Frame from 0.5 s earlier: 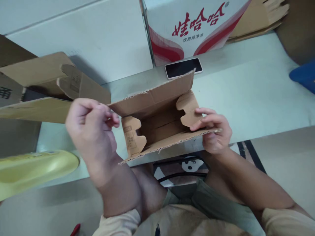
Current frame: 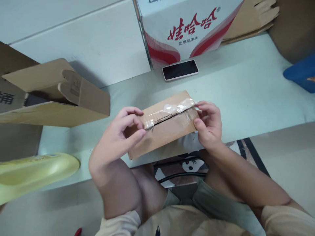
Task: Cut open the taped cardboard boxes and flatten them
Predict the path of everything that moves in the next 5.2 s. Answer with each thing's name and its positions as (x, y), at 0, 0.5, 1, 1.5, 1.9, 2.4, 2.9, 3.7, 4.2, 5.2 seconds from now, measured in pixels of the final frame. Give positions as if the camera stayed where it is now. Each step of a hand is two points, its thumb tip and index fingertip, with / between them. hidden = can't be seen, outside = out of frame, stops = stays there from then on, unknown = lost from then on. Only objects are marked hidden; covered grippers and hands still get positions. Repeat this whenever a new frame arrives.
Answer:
small taped cardboard box: (162, 125) (168, 122) (164, 112) (140, 90) (167, 104) (158, 115) stops
white utility knife: hidden hidden (184, 104) (184, 104) (184, 104) (184, 104) (186, 113) (224, 127) (181, 162) (168, 172)
left hand: (145, 130)/(138, 133) (162, 144)/(156, 125) (156, 135)/(148, 107) (118, 105)/(123, 99) (147, 114)/(149, 118) (145, 110)/(144, 98) (146, 110)/(146, 101) (145, 114)/(146, 102) stops
right hand: (195, 120)/(196, 110) (194, 118)/(189, 111) (199, 117)/(191, 104) (186, 121)/(176, 108) (195, 125)/(180, 105) (186, 133)/(171, 117) (185, 119)/(184, 107) (208, 125)/(205, 118) (176, 157)/(173, 161) (157, 165)/(155, 170)

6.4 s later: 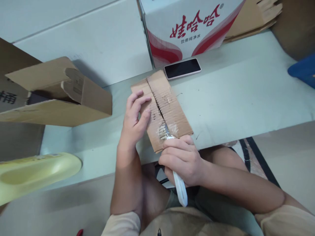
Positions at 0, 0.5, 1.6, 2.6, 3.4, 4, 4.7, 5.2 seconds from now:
white utility knife: (176, 170) (179, 169) (189, 169) (200, 179) (228, 171) (207, 130) (204, 128) (204, 131)
left hand: (150, 110)/(151, 99) (150, 111)/(151, 100) (151, 110)/(152, 99) (152, 109)/(151, 99) (151, 106)/(150, 98) (156, 112)/(159, 103) (157, 111)/(158, 102) (159, 112)/(164, 106)
right hand: (164, 159)/(160, 164) (166, 157)/(161, 163) (174, 157)/(176, 168) (182, 169)/(192, 182) (207, 159)/(208, 170) (189, 121)/(189, 121) stops

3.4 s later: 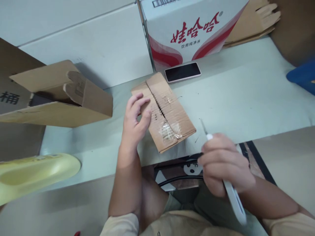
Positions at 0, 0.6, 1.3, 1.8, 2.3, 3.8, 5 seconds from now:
white utility knife: (224, 177) (205, 135) (203, 133) (203, 136) stops
left hand: (151, 110)/(150, 101) (156, 115)/(159, 106) (156, 114)/(158, 105) (158, 116)/(164, 109) (172, 126)/(170, 112) (179, 146)/(172, 108) (176, 149)/(173, 108)
right hand: (205, 164)/(206, 175) (188, 125)/(188, 124) (188, 126)/(189, 124) (189, 127)/(189, 125) (189, 129)/(190, 126) (188, 129)/(190, 126) (188, 130)/(185, 123)

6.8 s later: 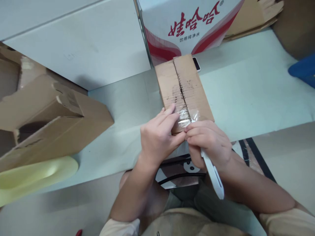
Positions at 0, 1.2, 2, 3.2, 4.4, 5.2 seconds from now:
small taped cardboard box: (183, 95) (184, 94) (184, 94) (187, 95) (159, 88) (169, 84)
white utility knife: (209, 165) (214, 153) (241, 159) (255, 149) (191, 120) hidden
left hand: (183, 125)/(181, 118) (177, 121)/(181, 118) (176, 120)/(181, 119) (181, 121)/(181, 118) (140, 102)/(138, 100) (137, 101)/(136, 102)
right hand: (186, 137)/(185, 148) (192, 127)/(196, 140) (207, 138)/(214, 147) (245, 139)/(268, 158) (189, 116)/(186, 110) (189, 119)/(185, 111)

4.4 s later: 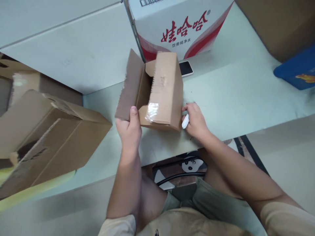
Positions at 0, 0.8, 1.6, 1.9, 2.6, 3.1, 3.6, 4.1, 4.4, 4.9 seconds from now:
small taped cardboard box: (154, 92) (162, 87) (171, 94) (166, 95) (165, 94) (164, 97) stops
left hand: (135, 105)/(134, 103) (132, 104)/(132, 105) (135, 108)/(138, 121) (133, 107)/(138, 115) (137, 106)/(131, 107) (111, 109)/(121, 116) (124, 117)/(128, 116) (126, 115)/(129, 115) (126, 112)/(127, 115) (127, 111)/(127, 117)
right hand: (184, 117)/(180, 111) (183, 120)/(179, 113) (179, 118)/(183, 110) (178, 120)/(180, 116) (185, 117)/(184, 114) (201, 112)/(189, 113) (200, 111)/(198, 117) stops

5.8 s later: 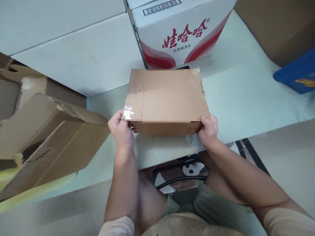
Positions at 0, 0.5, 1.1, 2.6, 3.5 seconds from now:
left hand: (130, 115)/(129, 119) (130, 116)/(129, 119) (130, 116)/(130, 120) (130, 117)/(128, 120) (141, 110)/(139, 115)
right hand: (201, 115)/(198, 121) (200, 115)/(198, 122) (200, 115)/(196, 120) (198, 114)/(192, 105) (206, 105)/(197, 107)

